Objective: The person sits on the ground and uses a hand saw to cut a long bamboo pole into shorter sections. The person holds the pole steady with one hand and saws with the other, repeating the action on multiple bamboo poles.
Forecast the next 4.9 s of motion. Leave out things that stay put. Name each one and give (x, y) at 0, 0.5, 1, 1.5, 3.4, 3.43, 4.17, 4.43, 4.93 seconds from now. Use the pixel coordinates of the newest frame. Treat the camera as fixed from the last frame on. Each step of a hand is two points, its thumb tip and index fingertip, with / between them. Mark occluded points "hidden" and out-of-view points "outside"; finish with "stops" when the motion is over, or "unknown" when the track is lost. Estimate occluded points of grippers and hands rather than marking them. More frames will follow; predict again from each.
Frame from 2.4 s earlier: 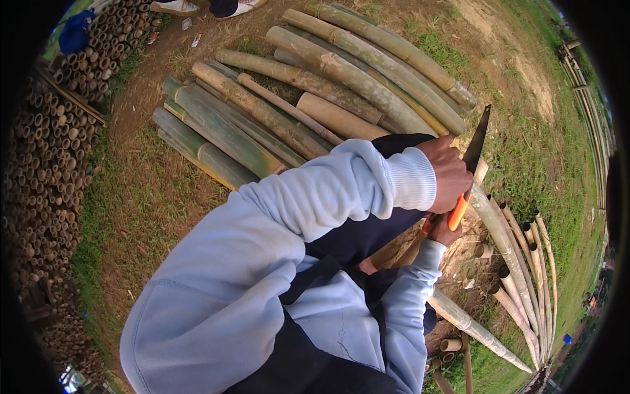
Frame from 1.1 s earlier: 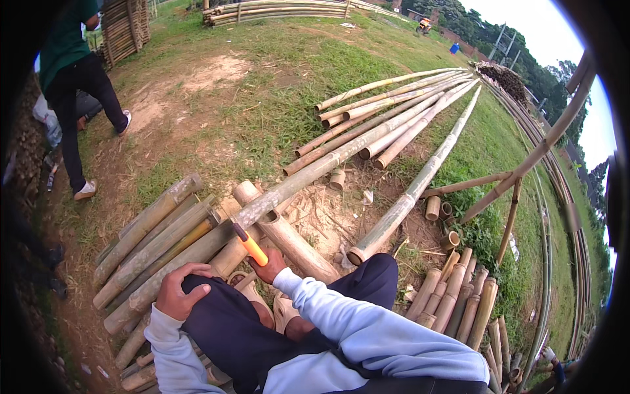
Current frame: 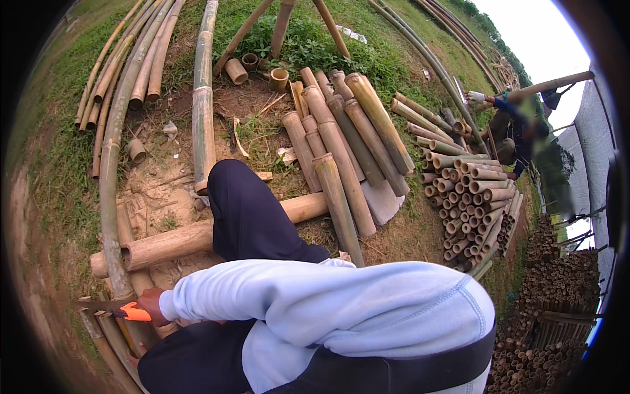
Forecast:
hand saw with orange handle: (116, 309) (114, 307) (114, 306) (116, 306) (121, 294) (121, 293) (116, 293) stops
left hand: (139, 337)/(131, 340) (137, 336)/(130, 339) (136, 337)/(129, 340) (137, 340)/(130, 343) (445, 338)/(438, 304) (445, 338)/(439, 303) (424, 335)/(423, 294) (397, 347)/(389, 307) (169, 353)/(144, 347)
right hand: (153, 319)/(149, 315) (150, 318)/(145, 314) (150, 319)/(144, 314) (152, 319)/(147, 314) (155, 295)/(159, 284) stops

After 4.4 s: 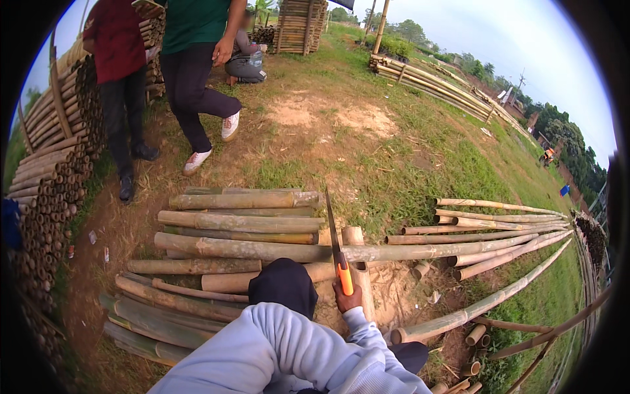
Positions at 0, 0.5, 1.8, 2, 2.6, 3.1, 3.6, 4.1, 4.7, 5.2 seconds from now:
hand saw with orange handle: (337, 249) (337, 248) (337, 248) (333, 251) (337, 257) (340, 269) (341, 265) (341, 267) (340, 260) (339, 259)
left hand: outside (327, 303)/(331, 280) (323, 292)/(327, 263) (301, 250)/(303, 246) (276, 266)/(273, 241) stops
right hand: (333, 283)/(337, 288) (333, 285)/(337, 290) (331, 282)/(336, 284) (328, 284)/(333, 288) (332, 291)/(335, 296) (337, 312)/(338, 312) (336, 307)/(337, 309) (337, 309)/(338, 310) (334, 295)/(336, 300) (334, 294)/(336, 300)

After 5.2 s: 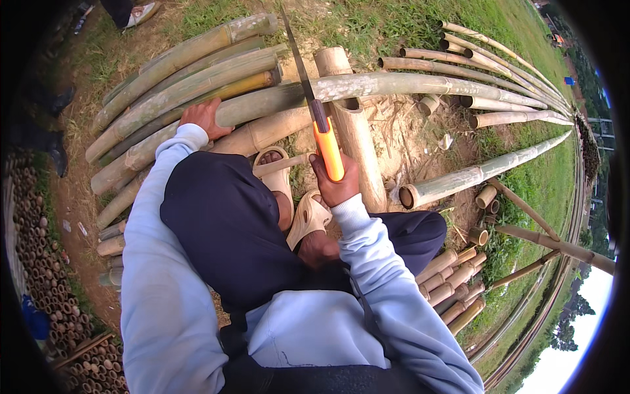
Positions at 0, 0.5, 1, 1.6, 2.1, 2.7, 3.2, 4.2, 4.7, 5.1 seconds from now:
hand saw with orange handle: (313, 103) (315, 104) (314, 102) (323, 146) (329, 160) (335, 120) (327, 124) (330, 151) (332, 149) (328, 156)
long gray-green bamboo pole: (370, 84) (372, 85) (373, 84) (366, 80) (365, 82) (373, 77) (372, 85) (366, 65) stops
left hand: (228, 129)/(216, 102) (228, 127)/(216, 102) (228, 129)/(216, 103) (224, 131)/(212, 104) (225, 129)/(211, 101) (217, 131)/(202, 102) (223, 134)/(207, 105) (216, 109)/(204, 79) stops
right hand: (317, 162)/(322, 168) (320, 161)/(323, 166) (319, 165)/(322, 168) (333, 213)/(335, 209) (335, 218)/(338, 210) (341, 182)/(345, 179) (335, 188)/(338, 185) (334, 216)/(335, 205) (335, 211)/(337, 200) (332, 220)/(334, 209)

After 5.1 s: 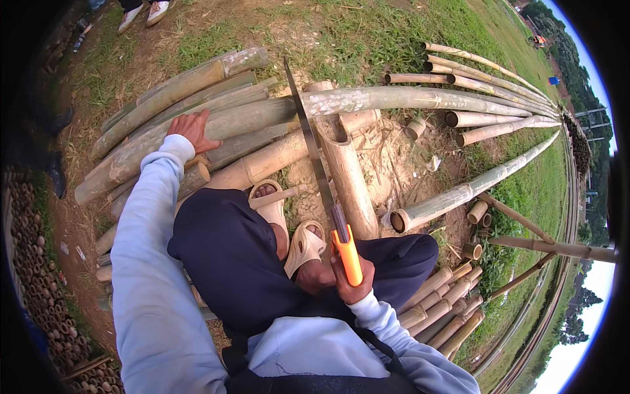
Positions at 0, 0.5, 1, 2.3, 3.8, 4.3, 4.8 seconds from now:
hand saw with orange handle: (326, 190) (329, 201) (329, 198) (314, 117) (316, 129) (310, 113) (311, 115)
right hand: (330, 251)/(332, 240) (335, 262)/(337, 252) (334, 259)/(336, 255) (312, 177)/(318, 185) (321, 199)/(324, 204) (311, 173)/(315, 174) (310, 172)/(315, 175)

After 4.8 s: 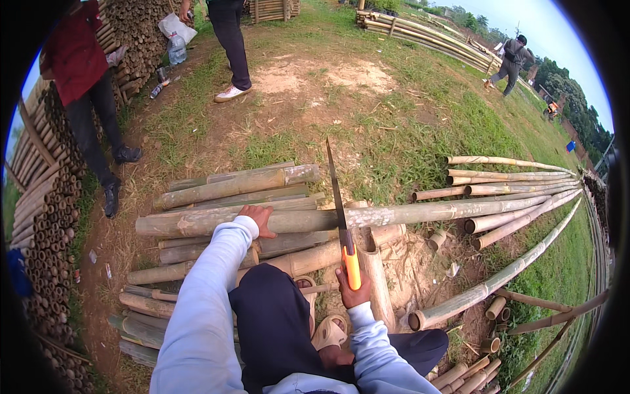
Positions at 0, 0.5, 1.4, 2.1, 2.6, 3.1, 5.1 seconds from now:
hand saw with orange handle: (344, 227) (349, 271) (340, 231) (341, 231) (340, 231) (342, 232) (344, 234)
right hand: (338, 271)/(342, 273) (349, 322)/(351, 316) (334, 275)/(338, 275) (336, 275)/(339, 277) (336, 276)/(340, 278) (337, 277)/(340, 283) (340, 279)/(343, 280)

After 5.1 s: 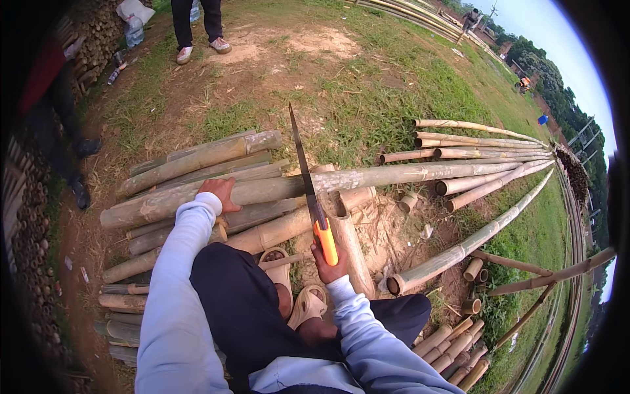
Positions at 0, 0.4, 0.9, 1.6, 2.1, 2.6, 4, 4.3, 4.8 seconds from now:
hand saw with orange handle: (313, 197) (313, 193) (312, 194) (315, 196) (314, 197) (312, 195) (324, 244) (319, 227) (312, 207)
right hand: (314, 245)/(316, 245) (316, 246)/(317, 242) (318, 244)/(317, 244) (317, 248)/(317, 245) (315, 249)/(317, 244) (314, 244)/(315, 242) (328, 295)/(329, 293) (322, 282)/(326, 284) (314, 261)/(319, 262)

